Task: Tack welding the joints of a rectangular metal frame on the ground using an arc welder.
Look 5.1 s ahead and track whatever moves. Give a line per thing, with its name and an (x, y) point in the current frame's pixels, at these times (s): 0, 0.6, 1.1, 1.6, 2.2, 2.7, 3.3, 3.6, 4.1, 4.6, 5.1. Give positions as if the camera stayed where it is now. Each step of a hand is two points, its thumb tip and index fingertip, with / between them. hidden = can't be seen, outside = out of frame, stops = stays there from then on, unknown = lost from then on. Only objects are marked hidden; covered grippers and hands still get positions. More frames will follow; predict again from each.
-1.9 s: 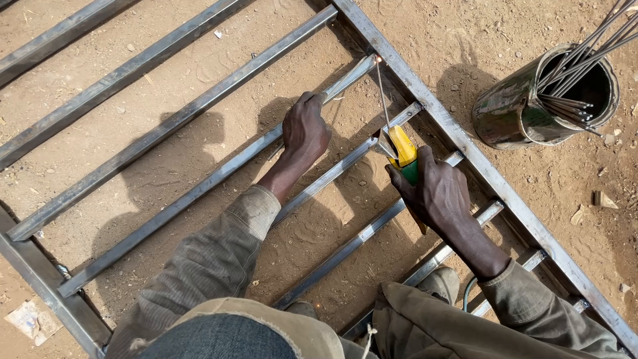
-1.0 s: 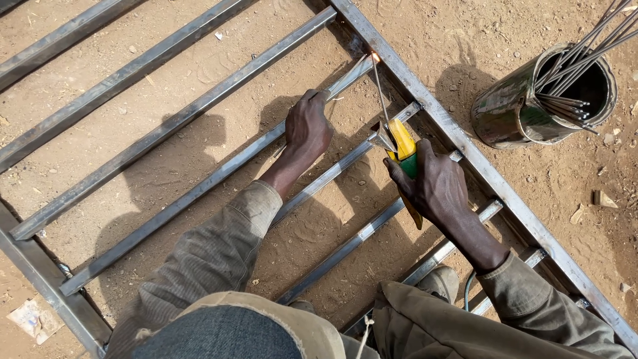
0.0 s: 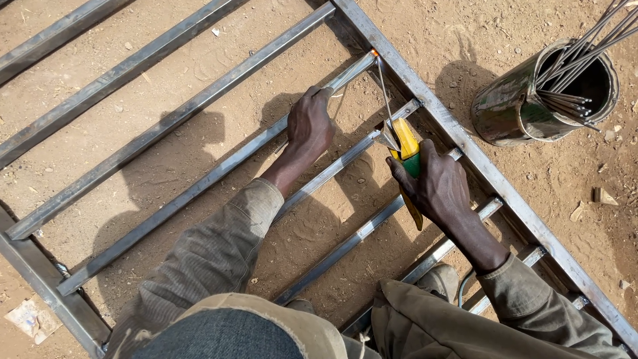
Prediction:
yellow and green electrode holder: (410, 159) (410, 159) (413, 159) (417, 159) (422, 158) (425, 158) (465, 174) (447, 168) (441, 170) (433, 168) (463, 167)
thin metal filler rod: (285, 144) (331, 99) (333, 97) (332, 97) (331, 97) (330, 98) (300, 107) (314, 90) stops
welding electrode rod: (384, 90) (385, 90) (385, 89) (387, 91) (391, 88) (391, 88) (418, 82) (403, 81) (397, 82) (393, 82) (417, 79)
left hand: (321, 113)/(330, 94) (326, 113)/(335, 94) (328, 110)/(337, 95) (328, 100)/(331, 97) (324, 102)/(335, 95) (323, 102)/(333, 92) (317, 99)/(329, 86) (305, 96)/(317, 87) stops
right hand: (393, 161)/(420, 156) (394, 163)/(421, 159) (396, 162)/(420, 158) (397, 157)/(422, 156) (402, 159)/(429, 160) (403, 153)/(428, 159) (472, 125)/(449, 149) (427, 138)/(435, 159) (419, 139)/(431, 161) (411, 146)/(433, 155) (457, 120)/(452, 147)

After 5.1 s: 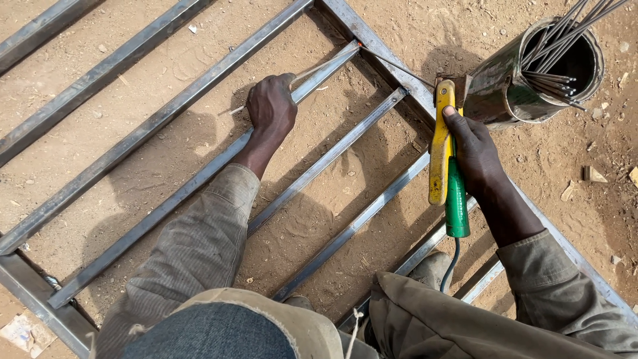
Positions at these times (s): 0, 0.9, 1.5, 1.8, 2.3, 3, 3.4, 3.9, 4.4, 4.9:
yellow and green electrode holder: (449, 155) (413, 136) (416, 142) (413, 143) (409, 145) (417, 157) (422, 168) (430, 175) stops
welding electrode rod: (398, 67) (372, 62) (370, 66) (366, 65) (364, 66) (371, 67) (374, 69) (377, 72) stops
left hand: (285, 86)/(294, 80) (279, 94)/(290, 84) (278, 94)/(288, 83) (276, 93)/(288, 82) (276, 95)/(288, 84) (273, 96)/(287, 83) (274, 98)/(287, 84) (273, 98)/(284, 83) (273, 93)/(283, 81) (274, 87)/(284, 80)
right hand: (440, 107)/(438, 135) (387, 122)/(416, 130) (390, 124)/(415, 142) (385, 126)/(413, 147) (380, 128)/(406, 151) (387, 128)/(409, 161) (392, 129)/(407, 161) (408, 132)/(418, 166) (403, 135)/(420, 169) (408, 132)/(423, 164)

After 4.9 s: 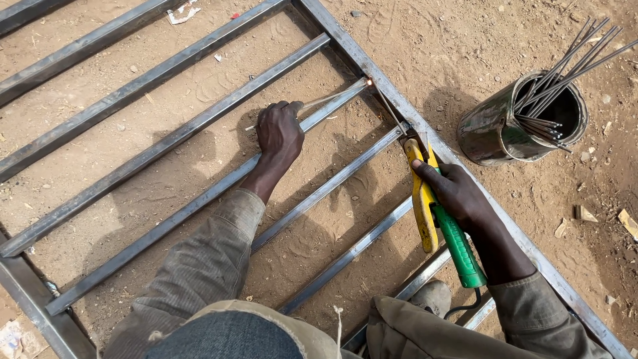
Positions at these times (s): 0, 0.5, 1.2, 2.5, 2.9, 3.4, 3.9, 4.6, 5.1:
yellow and green electrode holder: (433, 203) (434, 202) (427, 199) (411, 212) (418, 215) (426, 209) (428, 201) (479, 167) (469, 95)
thin metal filler rod: (303, 107) (305, 100) (310, 90) (344, 97) (358, 99) (356, 102) (357, 103) (315, 93) (250, 47)
welding electrode rod: (388, 108) (388, 108) (385, 106) (359, 105) (372, 101) (373, 87) (361, 96) (403, 61) (351, 15)
left hand: (290, 114)/(300, 109) (292, 102)/(303, 99) (290, 109)/(297, 103) (379, 113)/(380, 121) (389, 120)/(394, 117) (405, 121)/(405, 109) (407, 126)/(413, 118) (324, 125)/(331, 111) (235, 85)/(237, 60)
right hand: (412, 161)/(425, 191) (414, 163)/(428, 192) (400, 162)/(417, 191) (402, 183)/(395, 188) (399, 189)/(396, 201) (397, 194)/(406, 202) (411, 181)/(409, 195) (457, 145)/(489, 151) (411, 69)/(456, 60)

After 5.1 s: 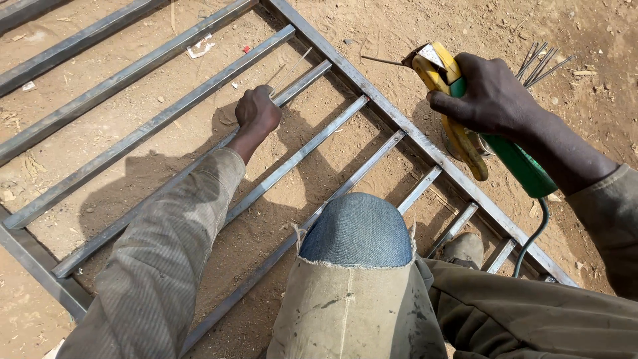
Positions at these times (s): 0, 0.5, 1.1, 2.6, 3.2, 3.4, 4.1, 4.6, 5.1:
yellow and green electrode holder: (469, 112) (385, 106) (369, 98) (388, 98) (384, 66) (399, 50) (393, 69) (357, 95) (353, 103)
thin metal filler rod: (281, 79) (307, 28) (297, 26) (357, 30) (252, 41) (230, 48) (210, 73) stops
welding electrode rod: (383, 61) (341, 65) (337, 62) (335, 67) (348, 52) (347, 34) (344, 46) (324, 64) (321, 67)
left hand: (270, 110)/(269, 89) (299, 56)/(295, 49) (276, 43)/(285, 36) (333, 58)/(328, 75) (243, 62)/(235, 78) (222, 69)/(220, 87) (201, 86)/(197, 96) (204, 88)/(199, 96) (207, 89)/(201, 97)
right hand: (429, 97)/(456, 89) (365, 111)/(385, 97) (373, 84)/(374, 77) (368, 61)/(363, 84) (355, 45)/(378, 48) (367, 24)/(396, 32) (363, 50)/(388, 56) (340, 97)/(358, 78) (346, 113)/(357, 92)

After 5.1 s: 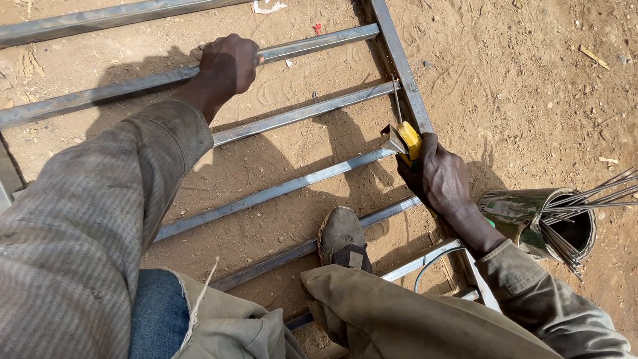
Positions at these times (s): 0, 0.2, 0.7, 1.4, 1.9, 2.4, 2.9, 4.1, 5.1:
thin metal filler rod: (271, 51) (288, 58) (332, 74) (347, 83) (350, 85) (353, 86) (356, 85) (363, 87) (365, 87)
welding electrode rod: (397, 99) (402, 104) (402, 105) (402, 108) (403, 107) (402, 106) (402, 106) (403, 109) (405, 110)
left hand: (256, 65)/(246, 71) (264, 68)/(267, 74) (308, 80)/(304, 88) (322, 96)/(328, 92) (324, 96)/(329, 98) (333, 95)/(333, 100) (339, 95)/(338, 101) (343, 93)/(342, 101) (344, 97)/(346, 108)

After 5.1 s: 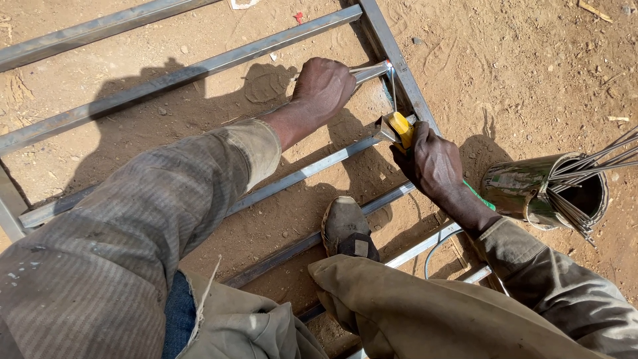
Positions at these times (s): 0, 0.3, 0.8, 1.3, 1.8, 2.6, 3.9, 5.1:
yellow and green electrode holder: (406, 140) (405, 140) (405, 140) (402, 136) (402, 135) (404, 131) (411, 127) (415, 130)
right hand: (394, 148)/(419, 137) (391, 149)/(418, 138) (391, 148)/(417, 137) (390, 145)/(414, 129) (389, 144)/(412, 129) (391, 141)/(415, 125) (394, 133)/(422, 118) (398, 136)/(424, 123)

